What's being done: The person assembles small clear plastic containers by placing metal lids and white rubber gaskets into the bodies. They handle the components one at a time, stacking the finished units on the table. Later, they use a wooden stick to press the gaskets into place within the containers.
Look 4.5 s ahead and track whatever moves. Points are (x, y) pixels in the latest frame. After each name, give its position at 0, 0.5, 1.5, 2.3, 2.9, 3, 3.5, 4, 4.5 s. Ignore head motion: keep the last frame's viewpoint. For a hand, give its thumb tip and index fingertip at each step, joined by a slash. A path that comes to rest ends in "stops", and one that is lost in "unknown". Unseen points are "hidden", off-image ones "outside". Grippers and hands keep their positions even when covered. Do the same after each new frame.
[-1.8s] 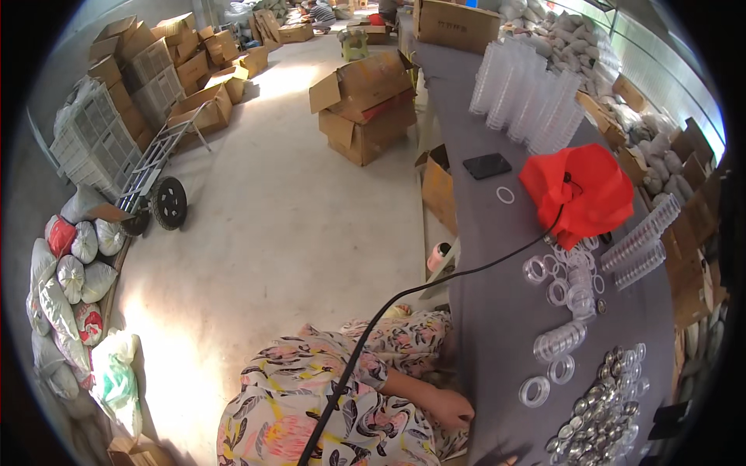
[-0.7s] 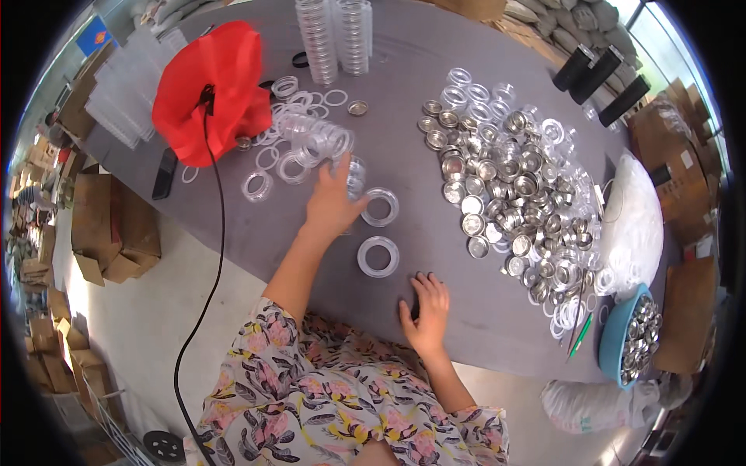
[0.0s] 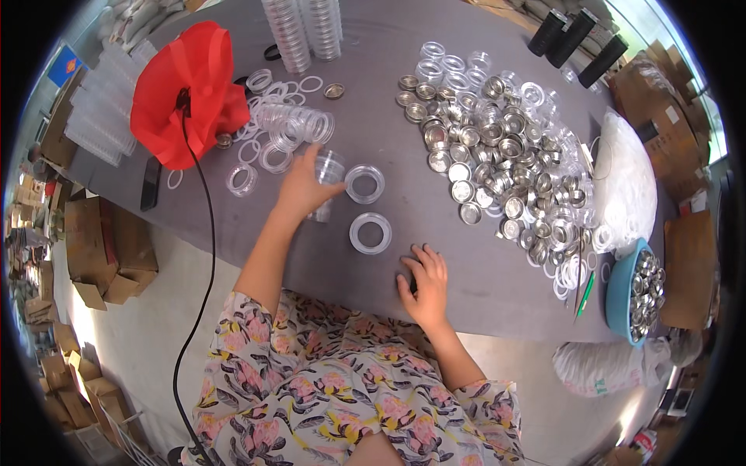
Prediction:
stack of clear plastic rings: (326, 183) (303, 234) (336, 238) (332, 236) (375, 246) (376, 255) (378, 273) (437, 271) (427, 262)
clear plastic ring body: (276, 155) (276, 155) (289, 177) (330, 229) (332, 257) (364, 262) hidden hidden hidden
left hand: (339, 187)/(317, 144) (324, 252)/(277, 224) (275, 183)/(273, 168) (302, 213)/(309, 204) (346, 290)/(297, 227) (365, 299)/(315, 232) (385, 308)/(352, 245) (422, 288)/(418, 243) (395, 229)/(395, 203)
right hand: (403, 278)/(406, 260) (406, 274)/(409, 258) (409, 272)/(413, 253) (393, 273)/(406, 247) (422, 226)/(408, 211) (424, 235)/(391, 225) (422, 249)/(384, 240) (415, 289)/(473, 245) (410, 281)/(459, 244)

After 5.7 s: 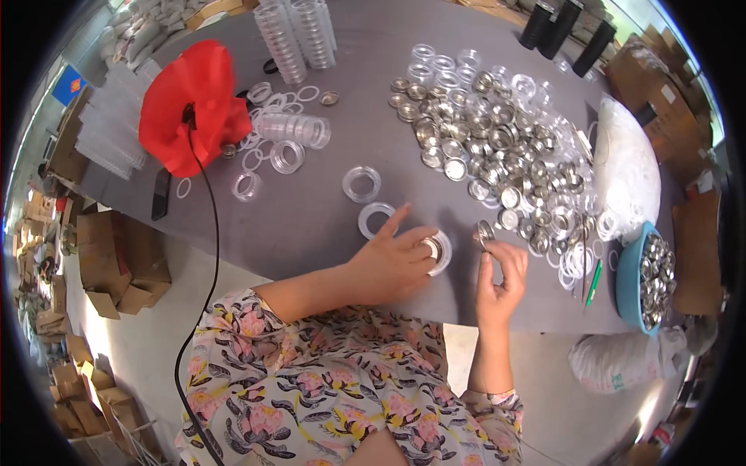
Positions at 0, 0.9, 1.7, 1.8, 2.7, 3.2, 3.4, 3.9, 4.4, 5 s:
stack of clear plastic rings: (431, 253) (431, 253) (426, 254) (426, 254) (419, 256) stops
round metal lid: (430, 248) (338, 238) (340, 239) (340, 239) (340, 239) hidden hidden hidden hidden hidden
round metal lid: (484, 235) (424, 248) (425, 250) (426, 249) (421, 251) (335, 238) (336, 238) (344, 135) (367, 128) (367, 128)
round metal lid: (432, 157) (432, 157) (432, 157) (432, 157) (432, 157) (432, 157) (432, 157) (432, 157) (432, 157) (420, 253)
left hand: (423, 276)/(430, 260) (344, 258)/(345, 244) (418, 283)/(425, 266) (420, 282)/(422, 268) (412, 280)/(419, 270) (338, 265)/(340, 248) (340, 264)/(340, 244) (355, 159)/(344, 135) (409, 178)/(417, 160) (394, 275)/(408, 264)
right hand: (483, 254)/(484, 244) (413, 280)/(419, 260) (411, 282)/(434, 232) (409, 282)/(431, 234) (396, 282)/(425, 232) (395, 281)/(424, 235) (396, 282)/(425, 236) (397, 287)/(426, 240) (393, 285)/(422, 238) (391, 278)/(422, 235)

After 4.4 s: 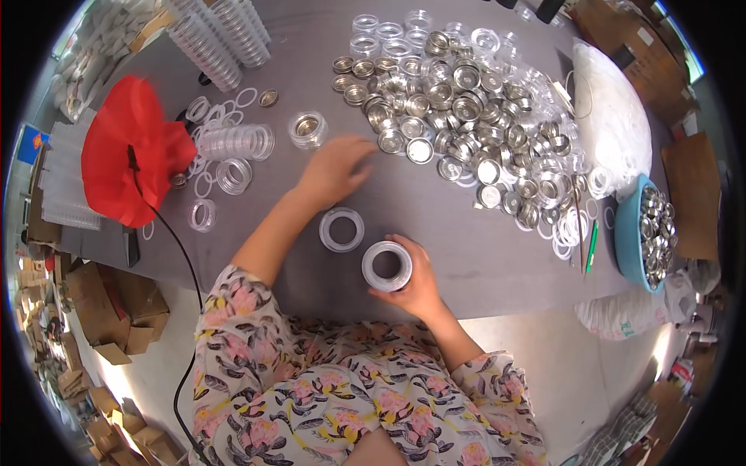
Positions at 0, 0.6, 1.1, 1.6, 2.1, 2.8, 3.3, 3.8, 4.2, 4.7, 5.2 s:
clear plastic ring body: (233, 176) (233, 176) (233, 176) (233, 176) (233, 176) (246, 176) (264, 181) stops
round metal lid: (392, 142) (388, 264) (385, 259) (299, 122) (300, 123) (300, 123) (300, 123) (300, 123) (300, 123) (300, 123) hidden
round metal lid: hidden hidden hidden hidden hidden (378, 123) (381, 124) (378, 182) (390, 265) (388, 264) (298, 118)
left hand: (368, 171)/(373, 149) (367, 288)/(379, 275) (367, 283)/(377, 271) (301, 139)/(298, 126) (379, 289)/(390, 273) (228, 184)/(232, 177) (381, 133)/(378, 119) (364, 189)/(365, 182) (373, 283)/(381, 271) (370, 281)/(377, 269) (299, 130)/(297, 116)
right hand: (373, 291)/(393, 237) (368, 285)/(392, 234) (368, 285)/(395, 233) (367, 288)/(388, 234) (369, 283)/(399, 223) (371, 284)/(391, 232) (370, 284)/(390, 233) (366, 282)/(391, 228) (370, 279)/(396, 224) (369, 284)/(399, 228) (367, 284)/(385, 235)

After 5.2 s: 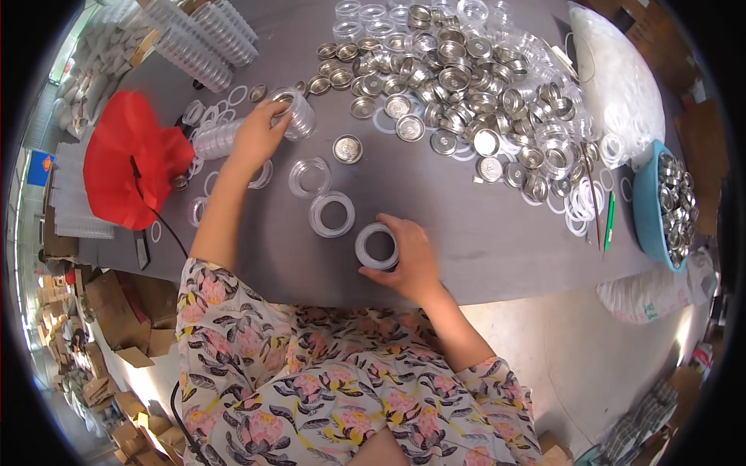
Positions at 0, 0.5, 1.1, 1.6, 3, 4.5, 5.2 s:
stack of clear plastic rings: (378, 246) (374, 246) (378, 245) (379, 242) (379, 243) (345, 166) (270, 95)
round metal lid: (347, 149) (353, 145) (380, 244) (379, 235) (277, 92) (277, 92) hidden
round metal lid: (362, 108) (362, 108) (362, 108) (362, 108) (377, 242) (345, 163) (273, 93)
left hand: (289, 118)/(287, 105) (350, 158)/(348, 154) (372, 274)/(380, 258) (370, 261)/(377, 249) (361, 267)/(374, 251) (323, 197)/(328, 180) (209, 130)/(210, 129)
right hand: (367, 269)/(381, 216) (363, 269)/(381, 214) (374, 267)/(391, 205) (366, 267)/(401, 202) (377, 267)/(395, 207) (380, 263)/(411, 210) (385, 258)/(402, 215)

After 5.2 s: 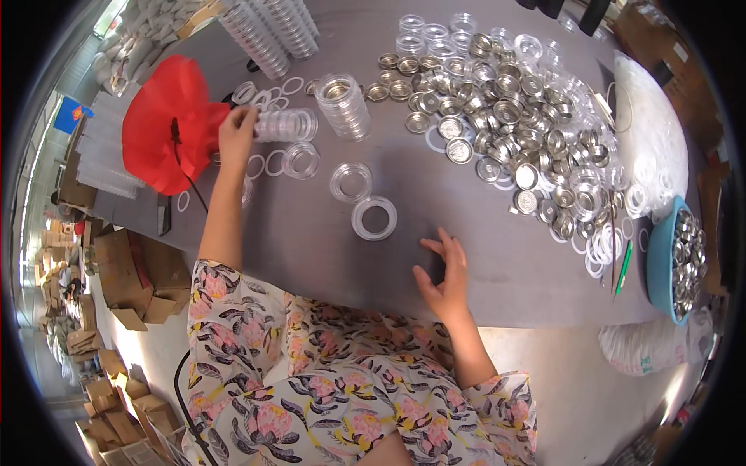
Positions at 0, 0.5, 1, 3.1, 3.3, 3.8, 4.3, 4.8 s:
clear plastic ring body: (301, 160) (326, 164) (453, 258) (431, 247) (439, 239) (442, 244) (422, 218) (341, 85)
round metal lid: (459, 150) (459, 150) (461, 151) (425, 250) (424, 245) (422, 231) (419, 216) (340, 83)
left hand: (264, 113)/(265, 112) (331, 203)/(335, 181) (448, 178)/(454, 169) (427, 276)/(434, 260) (434, 270)/(435, 259) (431, 276)/(434, 264) (409, 234)/(415, 222) (343, 98)/(343, 83)
right hand: (417, 269)/(440, 230) (418, 271)/(448, 231) (438, 280)/(476, 244) (425, 280)/(446, 242) (437, 264)/(458, 235) (433, 268)/(457, 234) (425, 278)/(464, 243) (422, 278)/(447, 248)

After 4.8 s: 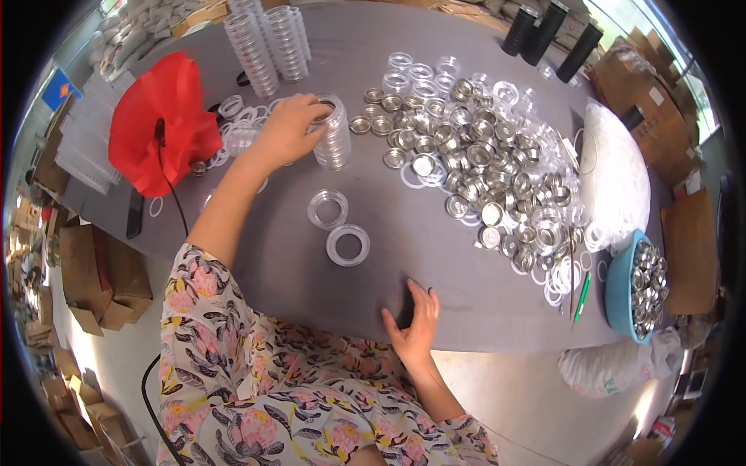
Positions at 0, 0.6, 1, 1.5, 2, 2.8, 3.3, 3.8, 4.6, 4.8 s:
clear plastic ring body: (347, 245) (374, 282) (407, 286) (435, 241) (425, 245) (324, 103) stops
clear plastic ring body: (328, 209) (368, 239) (368, 240) (368, 240) (368, 240) (368, 240) (368, 240) (368, 240) (383, 251) (372, 263)
round metal lid: (394, 158) (394, 158) (394, 158) (407, 191) (427, 244) (323, 102) stops
round metal lid: (423, 165) (423, 165) (423, 165) (423, 165) (423, 165) (423, 165) (426, 168) (424, 262) stops
left hand: (326, 124)/(328, 110) (364, 251)/(367, 216) (379, 227)/(390, 197) (398, 212)/(407, 201) (407, 261)/(418, 257) (317, 116)/(322, 104) (403, 187)/(418, 173) (420, 244)/(424, 240) (390, 273)/(384, 224) (378, 286)/(371, 234)
right hand: (385, 313)/(412, 284) (360, 296)/(388, 253) (403, 280)/(415, 275) (444, 245)/(458, 239) (420, 271)/(447, 241) (443, 261)/(463, 243) (439, 263)/(459, 243) (420, 270)/(451, 241) (428, 268)/(448, 245) (415, 272)/(429, 246)

